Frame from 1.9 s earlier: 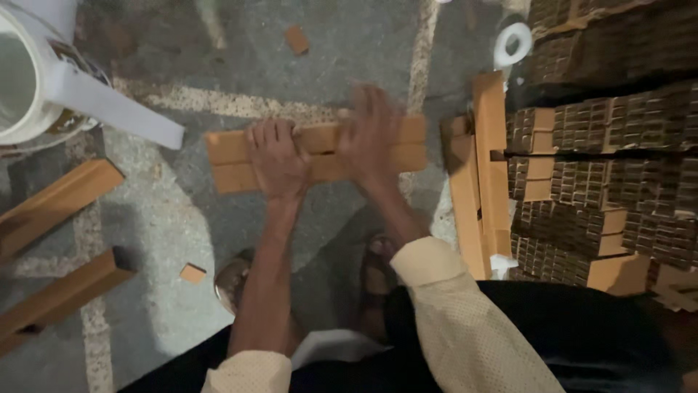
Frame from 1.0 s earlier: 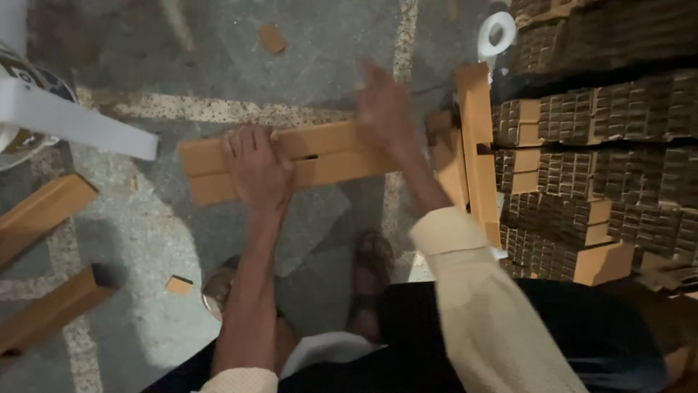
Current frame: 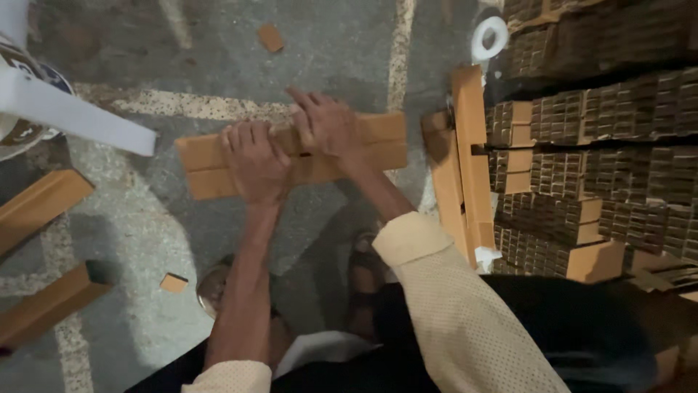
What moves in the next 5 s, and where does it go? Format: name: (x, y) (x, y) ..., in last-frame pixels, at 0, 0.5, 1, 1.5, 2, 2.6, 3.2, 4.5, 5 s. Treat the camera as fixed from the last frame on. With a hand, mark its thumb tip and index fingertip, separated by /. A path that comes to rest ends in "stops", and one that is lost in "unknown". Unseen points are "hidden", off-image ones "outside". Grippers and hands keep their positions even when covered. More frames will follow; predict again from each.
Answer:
long brown folded cardboard piece with a center slot: (294, 155) (302, 153) (300, 147) (304, 145) (300, 147) (303, 146) stops
left hand: (273, 128)/(268, 127) (277, 132)/(269, 125) (279, 127)/(268, 120) (221, 112)/(204, 115) (155, 111)/(168, 126) (149, 110)/(175, 125) (323, 90)/(304, 76) (235, 68)/(211, 64) (256, 73)/(241, 69)
right hand: (301, 110)/(297, 86) (372, 94)/(370, 76) (312, 127)/(308, 105) (326, 116)/(329, 112) (324, 117)/(328, 114) (325, 115)/(326, 111) (325, 118)/(329, 114) (326, 115)/(332, 113) (330, 113)/(335, 113)

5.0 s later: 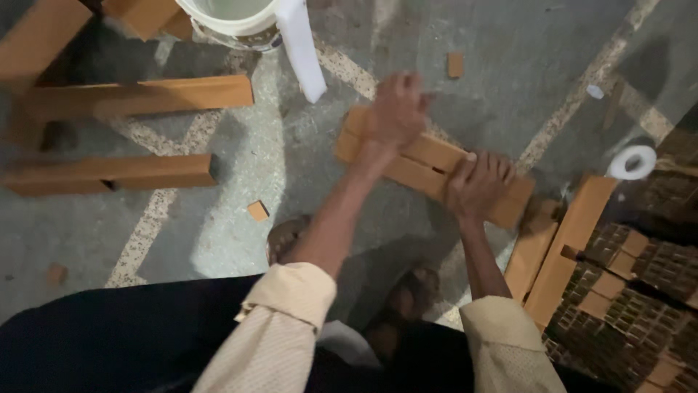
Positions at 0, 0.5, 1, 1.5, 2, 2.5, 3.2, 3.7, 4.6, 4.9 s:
long brown folded cardboard piece with a center slot: (434, 168) (435, 167) (436, 167) (434, 168) (437, 173) (421, 172) stops
left hand: (439, 94)/(422, 86) (467, 124)/(454, 110) (399, 97)/(385, 76) (433, 122)/(431, 101) (376, 82)/(370, 87) (416, 208)/(431, 140) (420, 202)/(430, 141) stops
right hand: (472, 155)/(470, 158) (472, 154)/(470, 157) (473, 153)/(469, 152) (469, 154)/(467, 155) (472, 163)/(469, 160) (462, 162)/(464, 158) (509, 179)/(519, 171) (462, 157)/(490, 139) (510, 182)/(544, 176) (435, 152)/(462, 131)

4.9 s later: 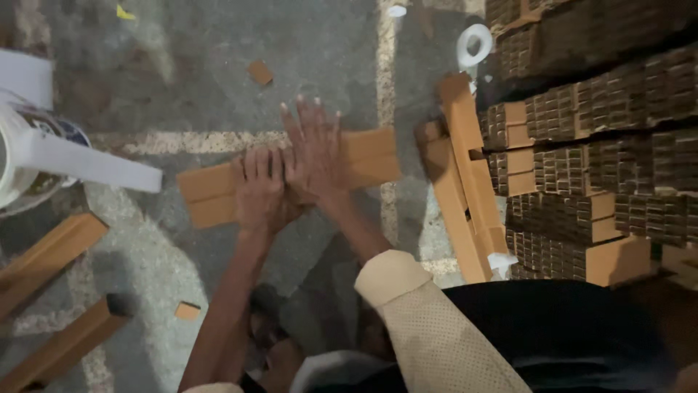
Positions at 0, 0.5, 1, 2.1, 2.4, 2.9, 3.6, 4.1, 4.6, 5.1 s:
right hand: (292, 150)/(301, 115) (348, 112)/(358, 74) (350, 109)/(360, 78) (361, 108)/(365, 78) (360, 107)/(361, 82) (360, 105)/(356, 100) (354, 105)/(354, 111) (359, 109)/(364, 99) (378, 97)/(385, 96) (363, 102)/(369, 104)

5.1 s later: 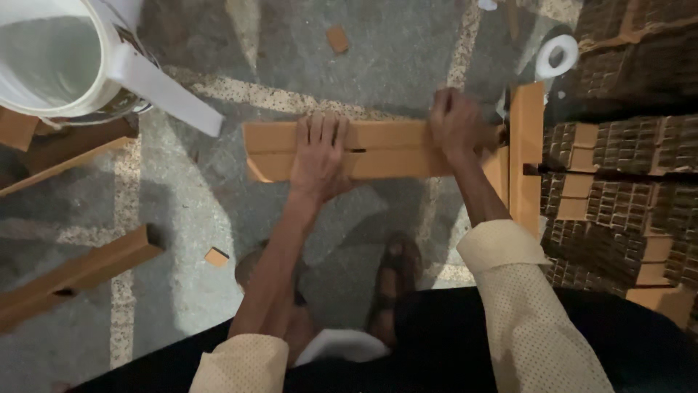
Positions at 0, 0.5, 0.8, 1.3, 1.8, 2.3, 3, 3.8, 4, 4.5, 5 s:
left hand: (368, 179)/(340, 119) (367, 176)/(346, 119) (363, 177)/(344, 120) (368, 179)/(345, 119) (365, 184)/(342, 122) (360, 174)/(341, 120) (360, 180)/(334, 122) (358, 178)/(333, 120) (354, 172)/(330, 117) (357, 177)/(331, 118) (359, 177)/(332, 116)
right hand: (438, 91)/(441, 96) (354, 111)/(356, 83) (418, 103)/(426, 79) (377, 100)/(386, 76) (367, 102)/(375, 77) (440, 96)/(445, 74) (436, 95)/(430, 86) (436, 90)/(426, 97) (436, 86)/(425, 95) (434, 81)/(424, 93) (433, 81)/(423, 94)

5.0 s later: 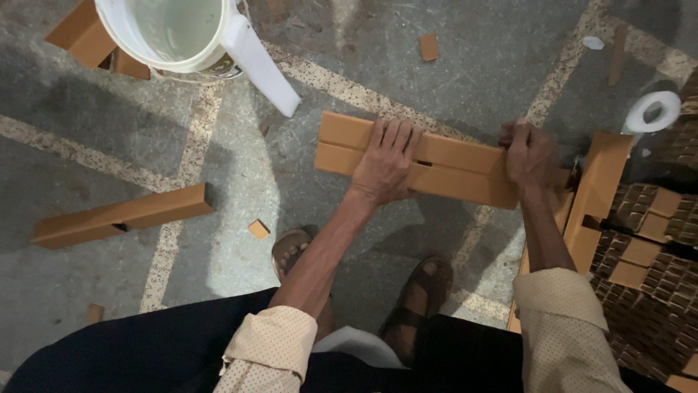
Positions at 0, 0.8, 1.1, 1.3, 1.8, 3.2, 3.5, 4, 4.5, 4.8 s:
left hand: (419, 192)/(413, 127) (420, 191)/(412, 128) (418, 188)/(413, 128) (420, 193)/(413, 129) (422, 192)/(414, 131) (419, 192)/(414, 131) (422, 194)/(415, 134) stops
right hand: (522, 118)/(505, 128) (524, 118)/(505, 128) (523, 119)/(506, 129) (523, 119)/(505, 129) (523, 120)/(505, 131) (521, 122)/(505, 132) (499, 131)/(500, 137) (489, 148)/(508, 127) (446, 150)/(472, 128) (503, 160)/(542, 143)

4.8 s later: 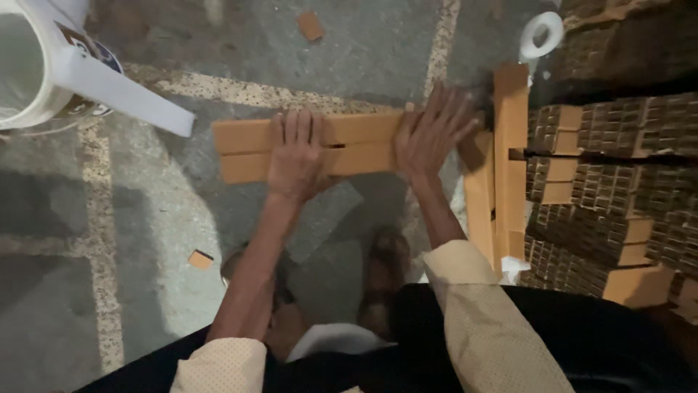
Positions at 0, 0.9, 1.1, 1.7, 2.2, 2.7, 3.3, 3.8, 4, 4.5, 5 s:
left hand: (344, 169)/(314, 111) (336, 169)/(314, 113) (338, 163)/(314, 112) (336, 153)/(320, 110) (231, 121)/(231, 117) (199, 120)/(217, 116) (199, 121)/(222, 121) (410, 113)/(394, 96) (394, 106)/(376, 70) (293, 114)/(277, 94) (254, 107)/(217, 92)
right hand: (410, 109)/(439, 81) (339, 123)/(353, 84) (350, 125)/(359, 86) (332, 119)/(335, 92) (326, 115)/(327, 97) (278, 112)/(285, 91) (318, 107)/(334, 74) (422, 99)/(433, 78) (426, 95)/(437, 75) stops

